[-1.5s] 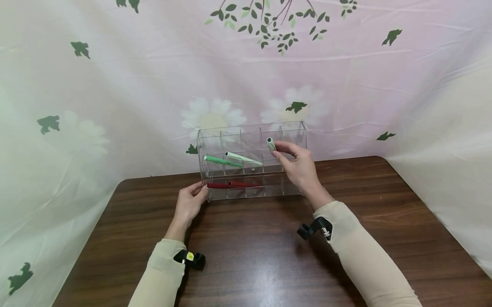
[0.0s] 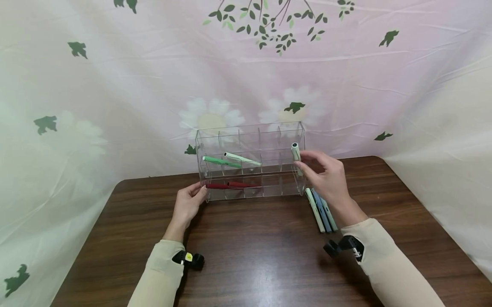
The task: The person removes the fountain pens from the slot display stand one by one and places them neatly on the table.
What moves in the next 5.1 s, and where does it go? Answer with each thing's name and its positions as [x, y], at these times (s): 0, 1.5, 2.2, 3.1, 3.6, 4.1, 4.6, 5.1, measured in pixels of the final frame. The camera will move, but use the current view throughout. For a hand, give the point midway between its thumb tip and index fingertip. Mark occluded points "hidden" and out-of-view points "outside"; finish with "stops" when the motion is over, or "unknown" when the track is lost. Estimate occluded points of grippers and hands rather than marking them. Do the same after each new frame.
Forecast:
pale green fountain pen: [298, 160] [325, 186] [334, 200] [335, 208] stops
right hand: [301, 160] [329, 180] [338, 193] [337, 202] [339, 198] [332, 187] [318, 181] [296, 181]

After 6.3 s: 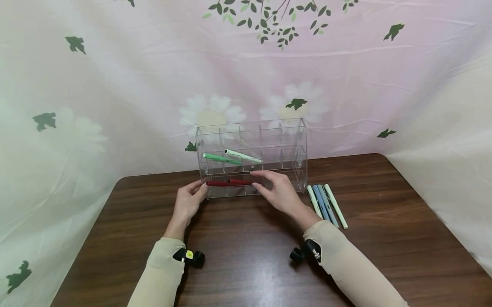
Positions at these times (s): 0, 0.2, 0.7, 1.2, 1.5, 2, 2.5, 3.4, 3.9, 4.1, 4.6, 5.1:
red fountain pen: [244, 182] [244, 182] [244, 182] [244, 182] [244, 182] [247, 179] [253, 176] [264, 172] [274, 172] [278, 172] [288, 173] [297, 177]
right hand: [254, 180] [250, 181] [243, 181] [242, 183] [242, 183] [245, 180] [248, 177] [263, 173] [276, 174] [280, 175] [291, 176] [300, 177]

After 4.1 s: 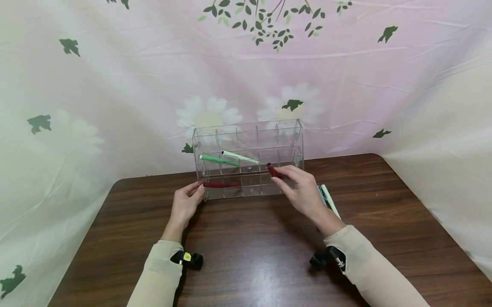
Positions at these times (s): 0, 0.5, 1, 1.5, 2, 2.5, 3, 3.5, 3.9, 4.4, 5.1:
red fountain pen: [274, 173] [285, 174] [293, 178] [300, 182] [310, 188] [324, 191] [333, 197] [339, 202] stops
right hand: [277, 176] [287, 176] [297, 178] [304, 179] [313, 184] [327, 185] [337, 187] [342, 192] stops

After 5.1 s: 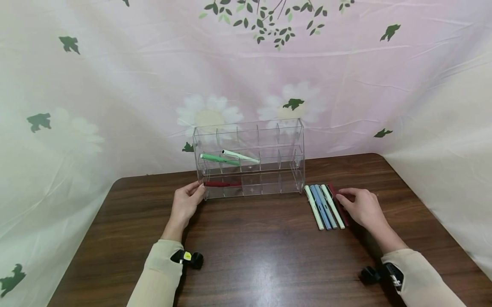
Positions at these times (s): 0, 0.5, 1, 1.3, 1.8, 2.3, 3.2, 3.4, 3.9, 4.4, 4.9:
right hand: [345, 195] [339, 186] [333, 178] [327, 174] [314, 170] [298, 166] [274, 162] [268, 160] [254, 157] [244, 154] [238, 156]

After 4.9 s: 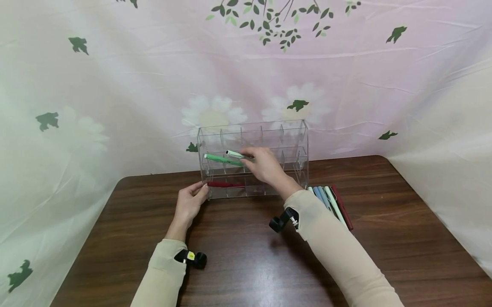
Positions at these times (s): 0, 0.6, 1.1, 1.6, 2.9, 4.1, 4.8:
pale green fountain pen: [243, 156] [245, 156] [250, 150] [254, 148] [278, 152] [305, 168] [320, 176]
right hand: [242, 157] [243, 155] [248, 149] [254, 146] [280, 152] [309, 165] [324, 173]

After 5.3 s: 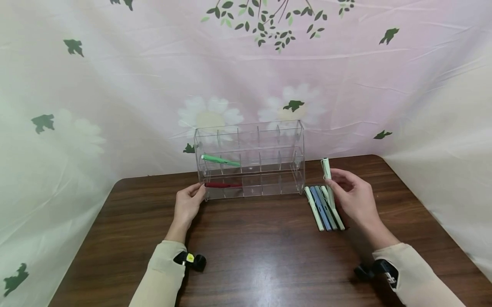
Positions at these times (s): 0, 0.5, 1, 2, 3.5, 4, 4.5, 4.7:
pale green fountain pen: [329, 182] [341, 191] [346, 202] [344, 205] hidden [343, 204] stops
right hand: [333, 177] [346, 184] [349, 193] [350, 196] [310, 181] [292, 177] [277, 178] [272, 179]

